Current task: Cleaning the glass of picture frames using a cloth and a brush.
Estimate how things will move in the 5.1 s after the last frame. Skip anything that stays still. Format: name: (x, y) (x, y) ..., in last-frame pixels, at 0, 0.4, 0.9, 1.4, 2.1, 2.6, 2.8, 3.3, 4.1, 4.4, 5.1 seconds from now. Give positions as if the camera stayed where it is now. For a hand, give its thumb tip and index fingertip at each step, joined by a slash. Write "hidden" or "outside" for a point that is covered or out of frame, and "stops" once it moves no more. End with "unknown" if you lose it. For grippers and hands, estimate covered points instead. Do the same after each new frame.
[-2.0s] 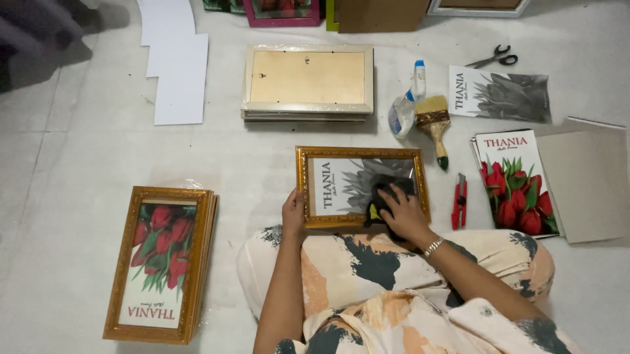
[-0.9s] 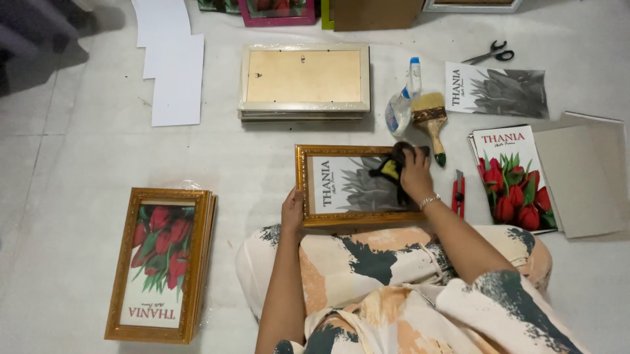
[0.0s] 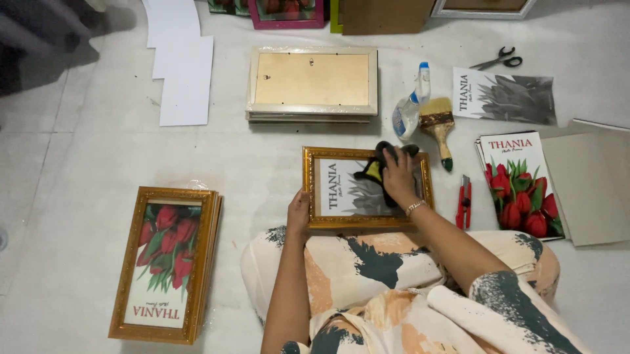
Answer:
black and yellow cloth: (384, 165) (356, 201) (327, 203) (321, 159) (323, 172) (344, 200) (353, 195) (359, 182) (379, 192) (383, 190) (396, 204)
left hand: (304, 188)/(307, 184) (306, 188)/(309, 183) (297, 187)/(309, 185) (298, 187)/(309, 183) (285, 188)/(310, 182) (302, 185)/(309, 184) (306, 185)/(310, 182) stops
right hand: (386, 168)/(383, 149) (364, 202)/(348, 192) (331, 218)/(317, 205) (322, 160)/(313, 144) (327, 173)/(316, 166) (348, 215)/(335, 202) (360, 200)/(347, 187) (362, 190)/(351, 175) (382, 204)/(374, 187) (390, 196)/(380, 178) (401, 210)/(395, 191)

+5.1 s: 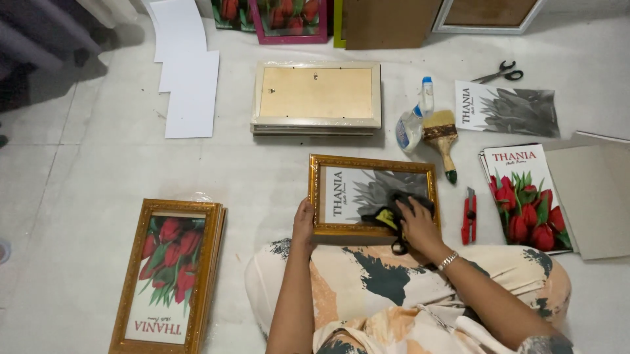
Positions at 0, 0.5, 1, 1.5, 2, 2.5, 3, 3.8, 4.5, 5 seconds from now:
black and yellow cloth: (399, 214) (400, 184) (410, 175) (418, 220) (416, 173) (406, 200) (377, 207) (338, 209) (326, 216) (324, 164)
left hand: (309, 199)/(315, 195) (312, 198)/(316, 193) (312, 199)/(316, 194) (310, 200)/(315, 194) (312, 198)/(316, 193) (312, 199)/(316, 194) (312, 195)/(317, 191) (308, 197)/(317, 193) (281, 206)/(315, 194) (316, 198)/(316, 193)
right hand: (403, 220)/(397, 202) (398, 194)/(397, 176) (417, 178)/(415, 157) (424, 231)/(418, 212) (419, 177)/(419, 156) (413, 203)/(407, 181) (378, 222)/(365, 208) (338, 221)/(324, 209) (325, 232)/(313, 218) (327, 165)/(323, 149)

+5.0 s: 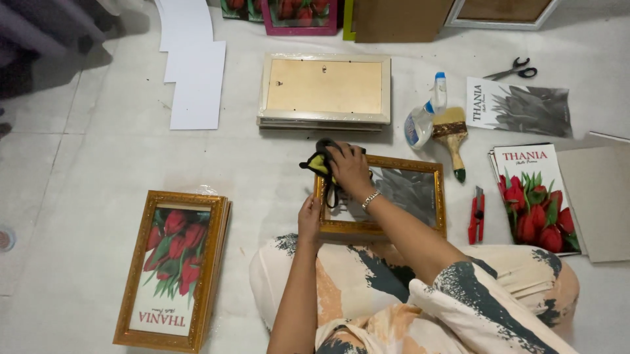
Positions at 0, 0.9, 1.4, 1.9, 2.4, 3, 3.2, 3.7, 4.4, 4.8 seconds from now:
black and yellow cloth: (329, 162) (340, 165) (428, 169) (420, 216) (351, 227) (363, 232) (407, 234) (395, 230) (318, 201) (318, 177)
left hand: (320, 197)/(320, 191) (316, 198)/(317, 192) (318, 200)/(320, 193) (313, 202)/(315, 196) (294, 200)/(316, 194) (283, 205)/(315, 199) (301, 202)/(318, 196) (302, 203)/(314, 196) (281, 206)/(313, 197) (284, 202)/(319, 191)
right hand: (332, 163)/(328, 148) (345, 166)/(339, 151) (433, 167)/(437, 164) (432, 217)/(437, 206) (356, 235)/(355, 221) (366, 242)/(357, 237) (420, 238)/(402, 228) (404, 237)/(392, 227) (314, 212)/(307, 199) (318, 180)/(312, 171)

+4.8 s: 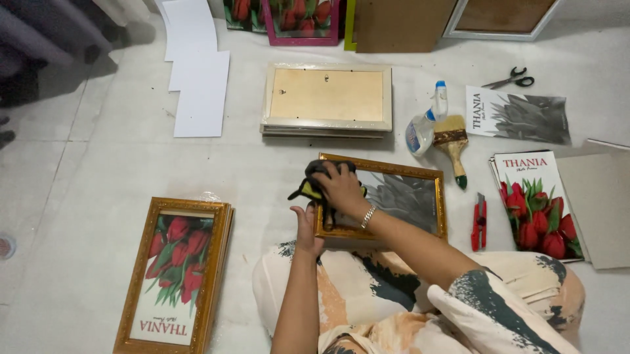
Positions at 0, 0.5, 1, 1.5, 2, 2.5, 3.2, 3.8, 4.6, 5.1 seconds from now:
black and yellow cloth: (322, 182) (327, 211) (346, 171) (426, 182) (335, 179) (381, 194) (388, 200) (351, 214) (381, 214) (326, 211)
left hand: (288, 207)/(323, 196) (285, 210)/(320, 198) (319, 203)/(323, 200) (320, 202)/(324, 199) (312, 202)/(324, 197) (311, 200)/(322, 196) (314, 199)/(322, 194) (286, 206)/(319, 196) stops
right hand: (321, 185)/(316, 176) (328, 225)/(318, 210) (350, 169)/(346, 154) (429, 182)/(435, 170) (330, 186)/(329, 166) (379, 199)/(373, 183) (387, 205)/(393, 188) (351, 223)/(346, 209) (379, 220)/(381, 208) (322, 226)/(315, 207)

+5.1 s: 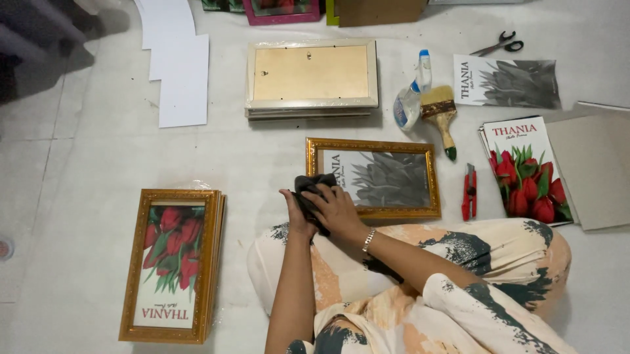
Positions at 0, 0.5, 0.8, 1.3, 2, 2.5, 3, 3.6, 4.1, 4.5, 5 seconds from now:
black and yellow cloth: (315, 195) (414, 197) (412, 196) (325, 192) (334, 163) (349, 192) (353, 156) (372, 195) (374, 157) (381, 207) (384, 158)
left hand: (278, 192)/(308, 182) (302, 185)/(310, 182) (295, 185)/(309, 181) (286, 188)/(309, 182) (299, 181)/(305, 180) stops
right hand: (313, 211)/(304, 192) (422, 203)/(410, 187) (410, 203)/(407, 186) (324, 216)/(308, 200) (327, 177)/(320, 160) (348, 204)/(337, 189) (346, 158)/(344, 138) (369, 204)/(363, 185) (364, 157)/(366, 137) (377, 214)/(370, 196) (380, 151)/(381, 133)

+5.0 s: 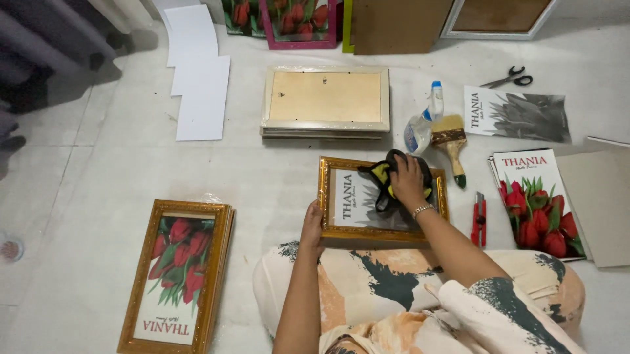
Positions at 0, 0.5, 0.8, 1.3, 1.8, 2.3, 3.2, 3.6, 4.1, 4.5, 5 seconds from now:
black and yellow cloth: (398, 179) (404, 222) (405, 203) (414, 181) (420, 213) (427, 177) (354, 212) (395, 195) (369, 186) (341, 176) (418, 198)
right hand: (393, 172)/(395, 154) (400, 229)/(396, 209) (403, 205)/(404, 183) (403, 184)/(411, 166) (416, 210)/(419, 191) (417, 172)/(423, 159) (344, 224)/(339, 197) (392, 199)/(391, 176) (362, 193)/(365, 168) (340, 184)/(331, 163) (410, 201)/(417, 180)

